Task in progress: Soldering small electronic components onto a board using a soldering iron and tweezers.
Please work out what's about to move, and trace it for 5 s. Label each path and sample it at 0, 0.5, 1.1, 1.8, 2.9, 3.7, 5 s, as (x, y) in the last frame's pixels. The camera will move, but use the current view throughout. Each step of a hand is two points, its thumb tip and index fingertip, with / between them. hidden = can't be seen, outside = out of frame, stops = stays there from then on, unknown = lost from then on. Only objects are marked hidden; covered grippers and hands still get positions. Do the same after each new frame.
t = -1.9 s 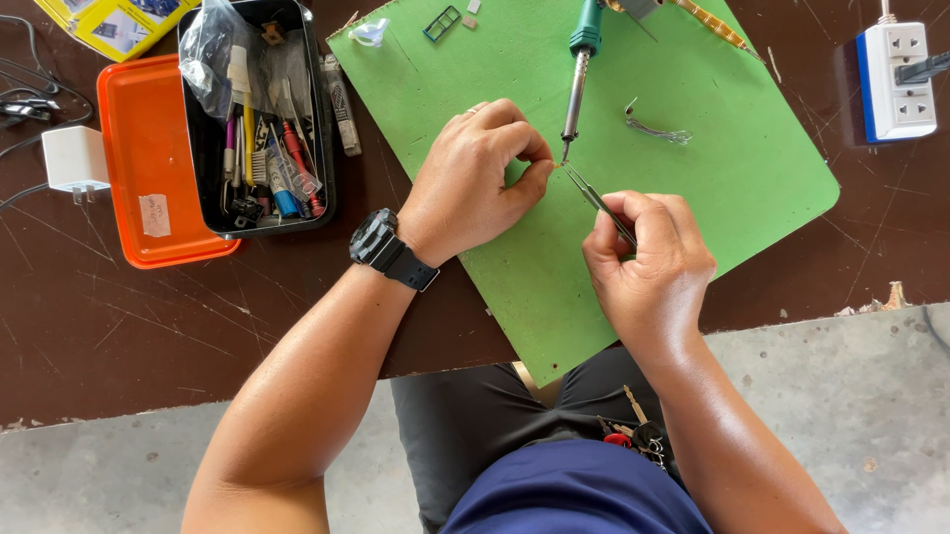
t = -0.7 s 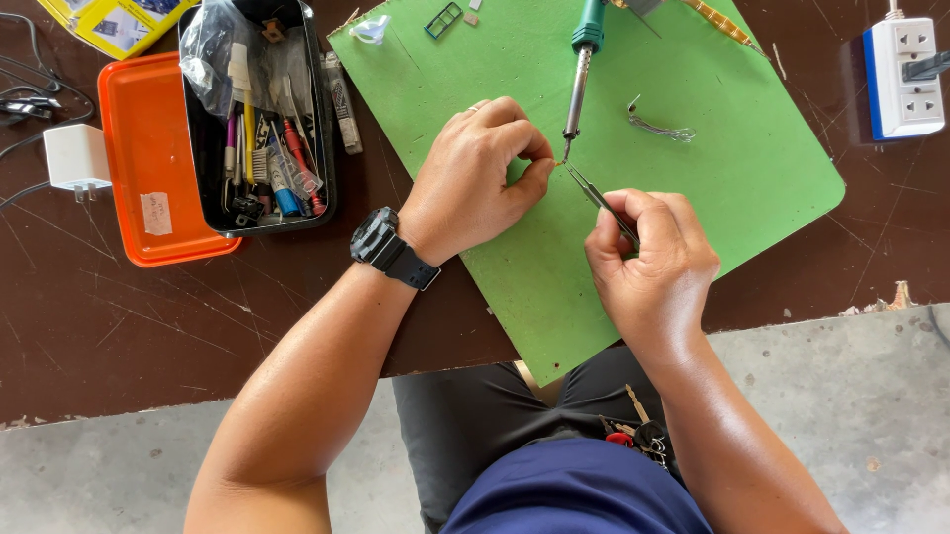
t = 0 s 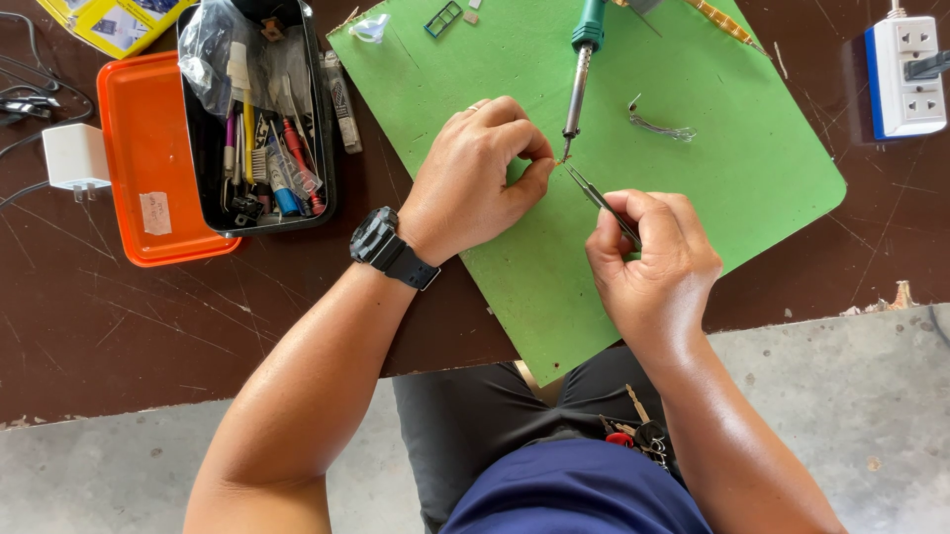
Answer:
metal tweezers: (610, 211) (629, 197) (646, 193) (639, 201) (621, 207) (634, 212) (629, 160)
small orange flex cable: (560, 162) (558, 159) (540, 151) (522, 143) (487, 178) stops
left hand: (547, 167)/(530, 167) (541, 157)/(544, 163) (523, 151)/(523, 156) (505, 144)/(507, 148) (471, 117)/(469, 119) (465, 112)/(468, 114) (477, 113)/(478, 120)
right hand: (619, 211)/(612, 203) (639, 202)/(638, 194) (657, 201)/(655, 193) (647, 204)/(640, 197) (628, 211)/(621, 206) (633, 214)/(640, 195) (606, 164)/(630, 158)

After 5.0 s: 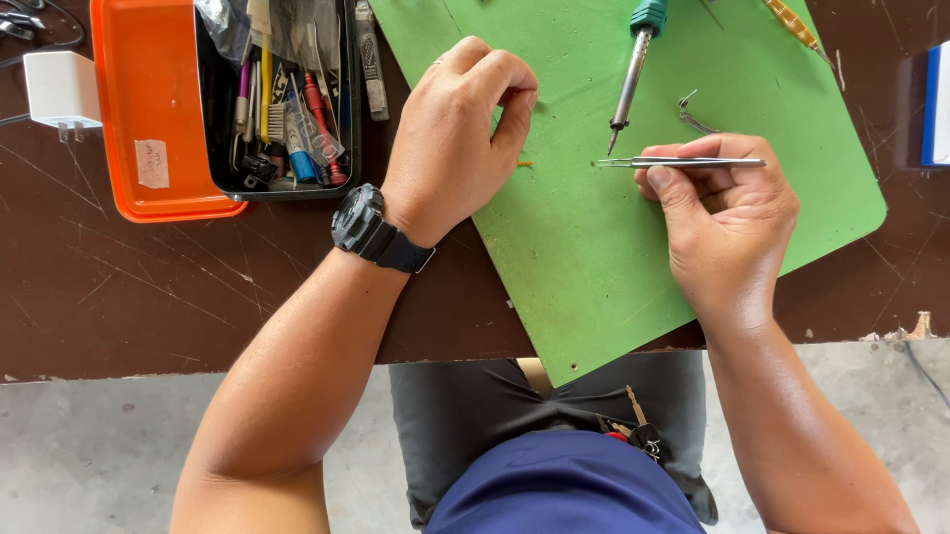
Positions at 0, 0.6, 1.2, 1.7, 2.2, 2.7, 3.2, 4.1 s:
metal tweezers: (680, 162) (675, 163) (674, 163) (676, 163) (674, 266) (641, 270) (640, 274) (713, 260)
tiny dark electronic component: (594, 163) (594, 163) (594, 163) (594, 164) (634, 208) (619, 228) stops
right hand: (653, 164)/(682, 160) (646, 166)/(677, 161) (647, 165)/(678, 160) (650, 166)/(679, 161) (672, 259)/(675, 259) (649, 291)/(646, 310) (646, 297)/(645, 316) (687, 251)/(716, 257)

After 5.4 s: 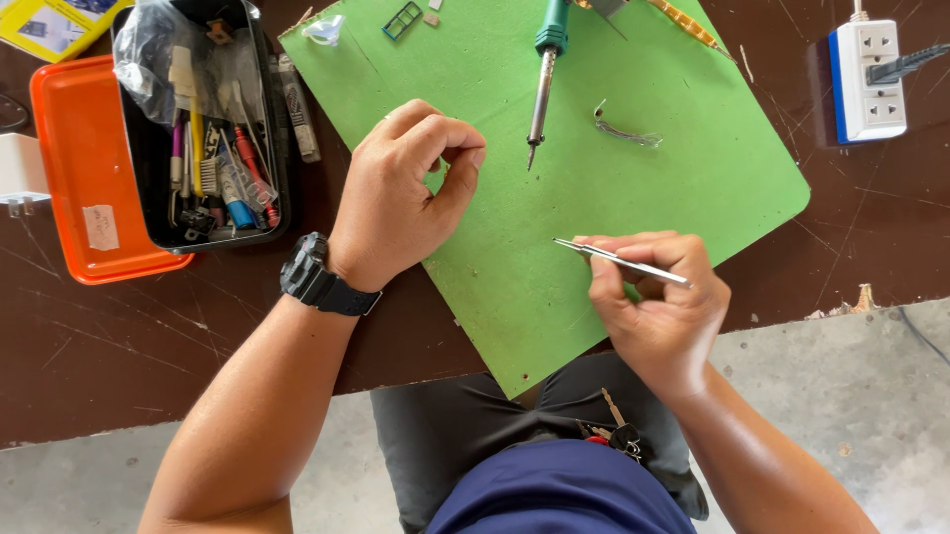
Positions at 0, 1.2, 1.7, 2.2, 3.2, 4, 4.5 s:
metal tweezers: (622, 261) (598, 214) (596, 215) (592, 220) (655, 229) (594, 192) (586, 231)
tiny dark electronic component: (554, 240) (513, 186) (510, 186) (509, 187) hidden hidden (524, 211)
left hand: (468, 149)/(475, 155) (490, 183)/(516, 197) (496, 187)/(513, 202) (495, 183)/(509, 202) (507, 182)/(510, 203) (465, 145)/(472, 172) (514, 195)/(519, 232)
right hand: (600, 255)/(623, 258) (573, 209)/(610, 213) (570, 212)/(607, 213) (566, 217)/(605, 216) (646, 213)/(623, 217) (538, 179)/(536, 182) (532, 215)/(528, 214)

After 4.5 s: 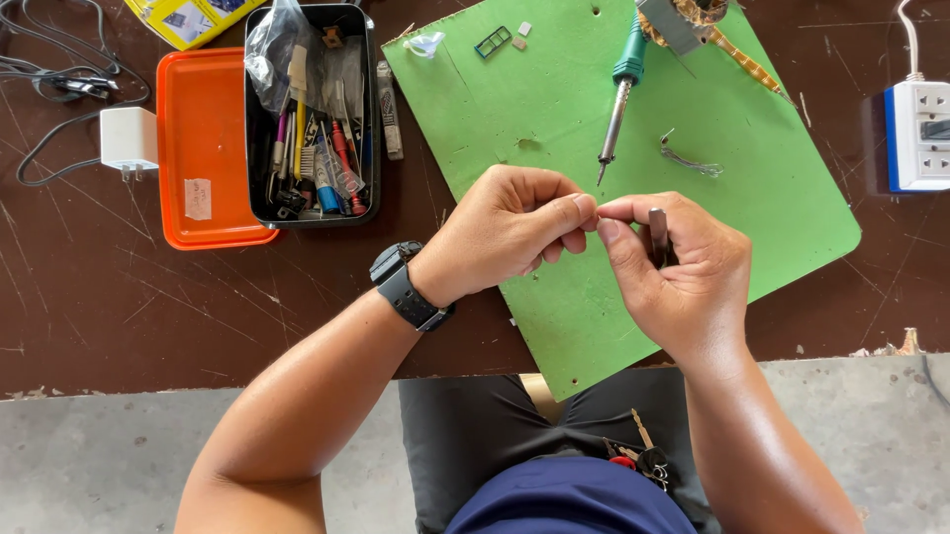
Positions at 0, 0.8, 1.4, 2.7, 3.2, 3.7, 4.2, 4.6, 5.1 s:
metal tweezers: (658, 240) (665, 270) (657, 273) (655, 273) (655, 273) (699, 247) (728, 229) (700, 244) (689, 240)
tiny dark electronic component: (597, 218) hidden hidden hidden hidden hidden hidden hidden (600, 248)
left hand: (593, 201)/(591, 236) (580, 209)/(588, 216) (576, 204)/(585, 211) (570, 201)/(578, 207) (568, 203)/(577, 208) (570, 204)/(586, 212) (582, 239)/(595, 254) (588, 246)/(595, 266) (581, 250)/(594, 261)
right hand: (607, 221)/(603, 220) (624, 242)/(624, 240) (611, 245)/(613, 244) (609, 244)/(611, 244) (610, 246)/(611, 243) (696, 244)/(662, 226) (689, 245)/(714, 218) (651, 252)/(676, 233) (644, 245)/(661, 234)

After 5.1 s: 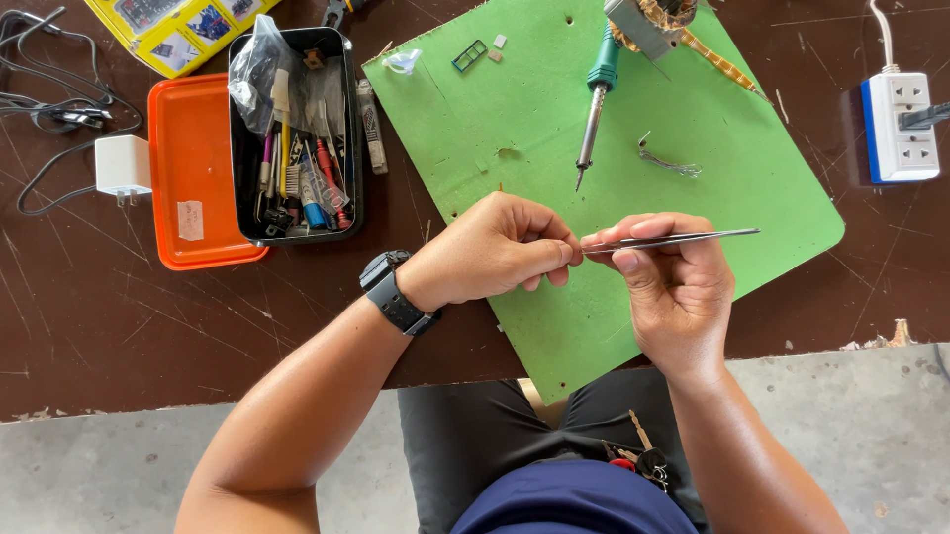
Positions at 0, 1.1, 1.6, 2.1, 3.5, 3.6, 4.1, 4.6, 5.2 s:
metal tweezers: (668, 240) (665, 243) (675, 239) (701, 206) (681, 204) (683, 207) (736, 205) (672, 208) (641, 210)
tiny dark electronic component: (582, 252) (582, 251) (589, 246) (620, 222) hidden hidden hidden hidden hidden
left hand: (563, 254)/(577, 265) (563, 256)/(578, 265) (559, 248)/(576, 258) (493, 155)/(502, 155) (488, 174)/(490, 178) (491, 170)/(491, 177) (535, 245)/(537, 250) (502, 295)/(506, 294) (519, 298)/(521, 296)
right hand: (624, 247)/(640, 236) (620, 249)/(635, 242) (628, 245)/(645, 238) (652, 219)/(668, 210) (636, 218)/(649, 203) (638, 220)/(650, 205) (706, 208)/(702, 199) (639, 215)/(651, 200) (627, 211)/(632, 198)

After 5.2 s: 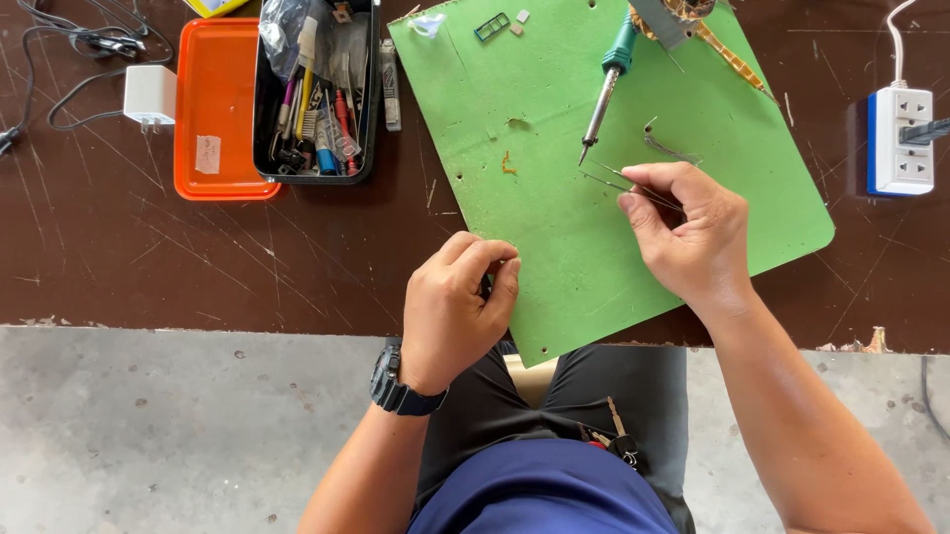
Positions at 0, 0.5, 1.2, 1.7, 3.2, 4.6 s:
right hand: (625, 190)/(632, 177) (624, 190)/(625, 178) (627, 188)/(629, 177) (619, 192)/(626, 177) (621, 174)/(627, 170) (646, 193)/(640, 183)

